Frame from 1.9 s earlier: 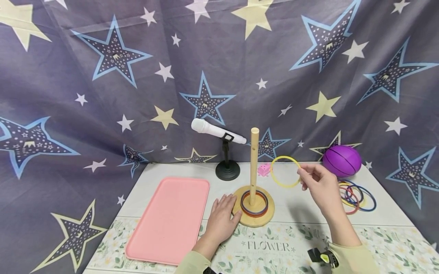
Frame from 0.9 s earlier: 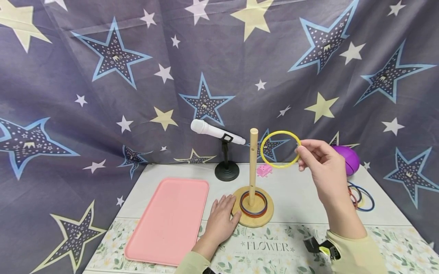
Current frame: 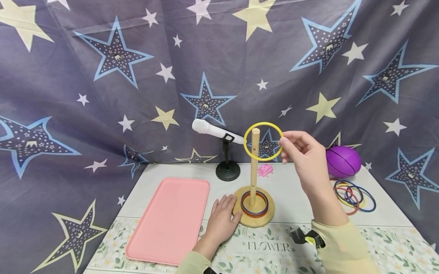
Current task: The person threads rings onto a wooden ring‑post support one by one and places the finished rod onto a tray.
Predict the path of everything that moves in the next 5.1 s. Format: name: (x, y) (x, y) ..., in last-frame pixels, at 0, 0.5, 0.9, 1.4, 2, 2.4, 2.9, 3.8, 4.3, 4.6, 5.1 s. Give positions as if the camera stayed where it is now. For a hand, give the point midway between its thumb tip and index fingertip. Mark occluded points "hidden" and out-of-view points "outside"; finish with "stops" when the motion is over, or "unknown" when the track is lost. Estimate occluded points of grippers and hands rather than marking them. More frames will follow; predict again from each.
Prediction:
yellow plastic ring: (263, 142) (260, 144) (257, 143) (257, 149) (261, 164) (262, 169) (263, 175) (256, 192) (255, 199) stops
right hand: (275, 138) (271, 141) (268, 140) (267, 146) (269, 160) (270, 166) (270, 171) (262, 186) (261, 191) stops

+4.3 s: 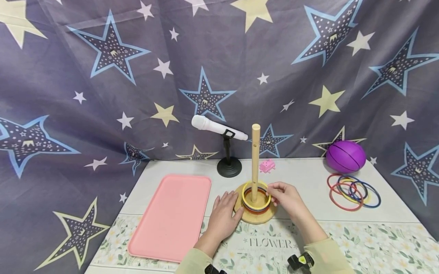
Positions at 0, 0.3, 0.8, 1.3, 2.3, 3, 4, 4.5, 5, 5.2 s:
right hand: (262, 188) (261, 190) (262, 189) (262, 189) (263, 190) (287, 181) (333, 189) (337, 190) (348, 190) (352, 191)

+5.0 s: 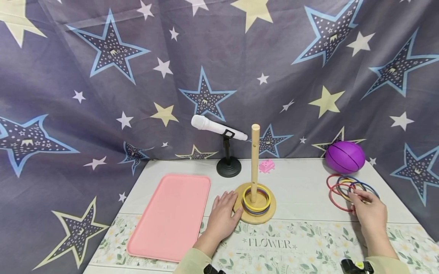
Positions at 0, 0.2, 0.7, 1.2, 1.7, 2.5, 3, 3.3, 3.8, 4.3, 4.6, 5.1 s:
red plastic ring: (345, 197) (345, 197) (343, 198) (341, 198) (342, 197) (338, 192) (328, 184) (321, 176) (309, 166) (296, 157) (290, 152) (277, 144)
right hand: (348, 191) (351, 191) (352, 194) (352, 196) (351, 195) (345, 189) (336, 180) (328, 171) (316, 161) (305, 151) (299, 146) (286, 136)

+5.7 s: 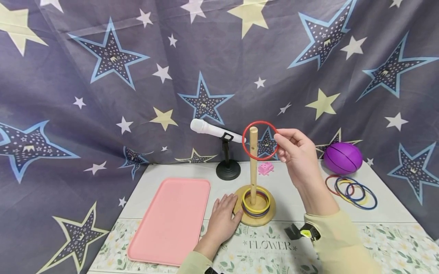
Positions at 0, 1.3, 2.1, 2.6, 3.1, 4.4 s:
red plastic ring: (261, 141) (254, 154) (257, 171) (257, 178) (257, 183) (256, 196)
right hand: (270, 134) (263, 149) (264, 166) (264, 172) (262, 177) (260, 187)

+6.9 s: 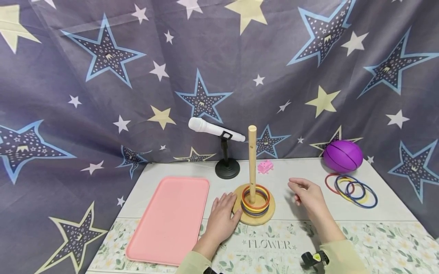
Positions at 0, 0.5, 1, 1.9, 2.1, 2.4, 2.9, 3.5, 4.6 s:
blue plastic ring: (361, 195) (361, 195) (361, 195) (359, 195) (358, 195) (359, 196) (361, 195) (361, 195) (353, 199)
right hand: (284, 181) (302, 180) (321, 182) (355, 190) (360, 192) (363, 194) (368, 193) (367, 195) (362, 197)

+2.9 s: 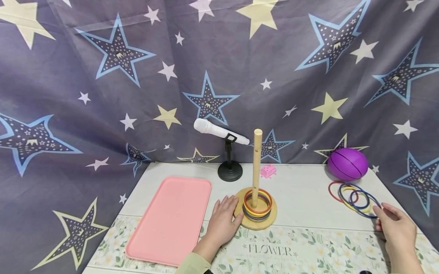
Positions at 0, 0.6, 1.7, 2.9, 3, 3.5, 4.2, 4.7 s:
blue plastic ring: (366, 204) (365, 204) (357, 207) (354, 212) (354, 212) (354, 210) (350, 197) (345, 187)
right hand: (372, 202) (372, 204) (366, 206) (363, 207) (363, 207) (361, 206) (357, 196) (351, 185)

